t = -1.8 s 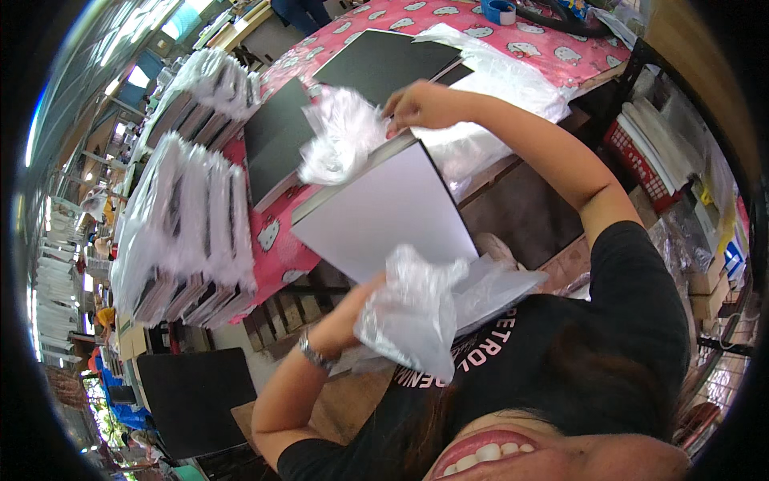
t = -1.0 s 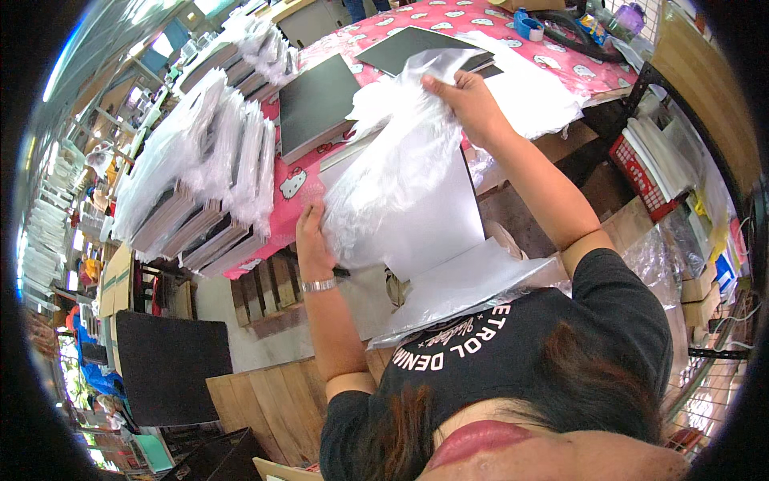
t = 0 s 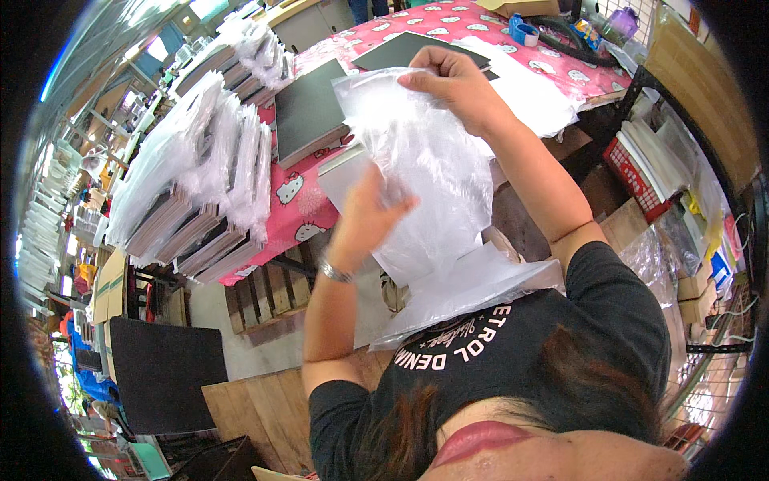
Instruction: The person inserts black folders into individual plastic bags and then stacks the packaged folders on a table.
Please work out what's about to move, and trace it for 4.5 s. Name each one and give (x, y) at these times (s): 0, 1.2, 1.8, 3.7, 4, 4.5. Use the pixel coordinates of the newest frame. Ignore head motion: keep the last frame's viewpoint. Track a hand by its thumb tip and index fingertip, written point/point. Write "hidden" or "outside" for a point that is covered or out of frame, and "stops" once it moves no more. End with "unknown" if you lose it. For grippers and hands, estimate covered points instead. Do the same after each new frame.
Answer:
open folder with black and white pages: (451, 271) (451, 271) (451, 271) (425, 230) (413, 238) (410, 254)
clear plastic bag: (421, 168) (394, 238) (403, 270) (392, 166) (414, 235) (457, 302)
left hand: (392, 187)/(378, 169) (345, 188)/(334, 170) (333, 235)/(348, 234) (322, 202)/(315, 189) (335, 265)/(340, 268) (374, 285)/(375, 285)
right hand: (404, 87)/(422, 85) (371, 178)/(367, 174) (433, 248)/(426, 253) (458, 143)/(444, 119) (492, 185)/(479, 172) (470, 192)/(468, 187)

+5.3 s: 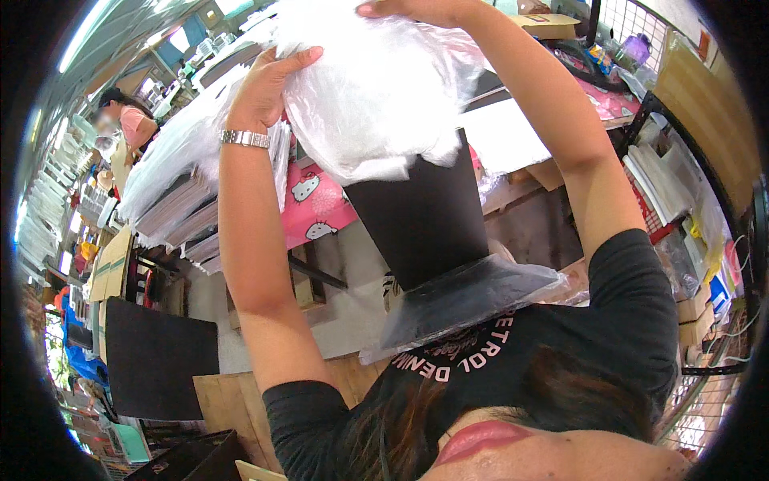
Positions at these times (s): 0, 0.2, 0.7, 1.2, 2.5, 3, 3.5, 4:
bunch of clear plastic bags: (373, 90) (388, 111) (390, 145) (415, 166) (347, 215) (383, 231) (332, 286) (415, 291)
clear plastic bag: hidden hidden hidden hidden hidden (424, 225) (399, 264) (479, 232)
left hand: (319, 52)/(311, 39) (311, 60)/(316, 50) (314, 51)/(320, 54) (366, 81)/(364, 75) (349, 207)/(343, 204) (393, 203)/(389, 202) (337, 260)/(351, 254) (408, 300)/(414, 285)
right hand: (365, 12)/outside (363, 14)/(355, 9) (340, 52)/(350, 42) (389, 61)/(402, 67) (365, 182)/(350, 160) (409, 169)/(409, 178) (465, 247)/(463, 247) (481, 161)/(475, 169)

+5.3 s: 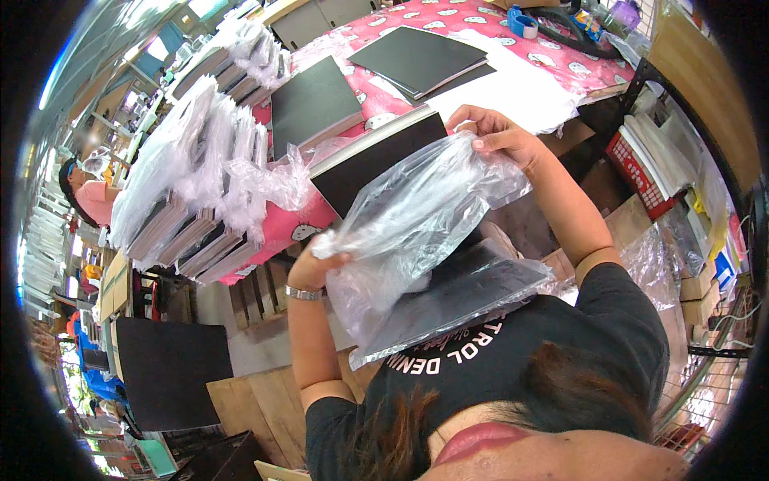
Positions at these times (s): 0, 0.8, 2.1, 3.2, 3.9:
open folder with black and white pages: (427, 234) (423, 258) (403, 254) stops
bunch of clear plastic bags: (361, 283) (328, 286) (284, 214) (283, 243) (321, 273)
clear plastic bag: (427, 204) (397, 224) (455, 303) stops
left hand: (348, 260)/(350, 240) (309, 232)/(323, 227) (245, 174)/(244, 178) (246, 191)/(237, 164) (269, 239)/(285, 232)
right hand: (480, 143)/(451, 120) (483, 179)/(464, 166) (410, 213)/(401, 206) (260, 167)/(274, 152) (396, 237)/(375, 234)

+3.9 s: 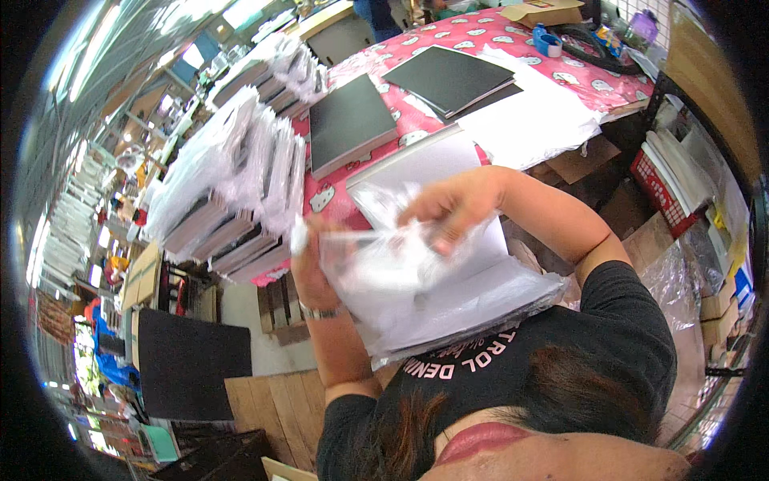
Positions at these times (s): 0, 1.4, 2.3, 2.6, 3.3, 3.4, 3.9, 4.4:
open folder with black and white pages: (463, 259) (463, 259) (458, 247) (448, 239) (443, 268) stops
bunch of clear plastic bags: (354, 271) (369, 298) (367, 294) (366, 318) (385, 284) (385, 273) (387, 259) (416, 234)
clear plastic bag: (402, 253) (438, 245) (423, 225) (446, 261) (479, 316) stops
left hand: (309, 235)/(324, 231) (330, 278)/(350, 251) (348, 249)/(341, 232) (369, 282)/(374, 280) (386, 258)/(383, 231) (388, 234)/(384, 207) (382, 210)/(357, 186) (402, 205)/(390, 187)
right hand: (427, 239)/(408, 237) (505, 208)/(474, 184) (496, 177)/(483, 167) (526, 225)/(512, 215) (432, 260)/(419, 224) (407, 246)/(393, 206) (407, 189)/(405, 185) (420, 163)/(414, 161)

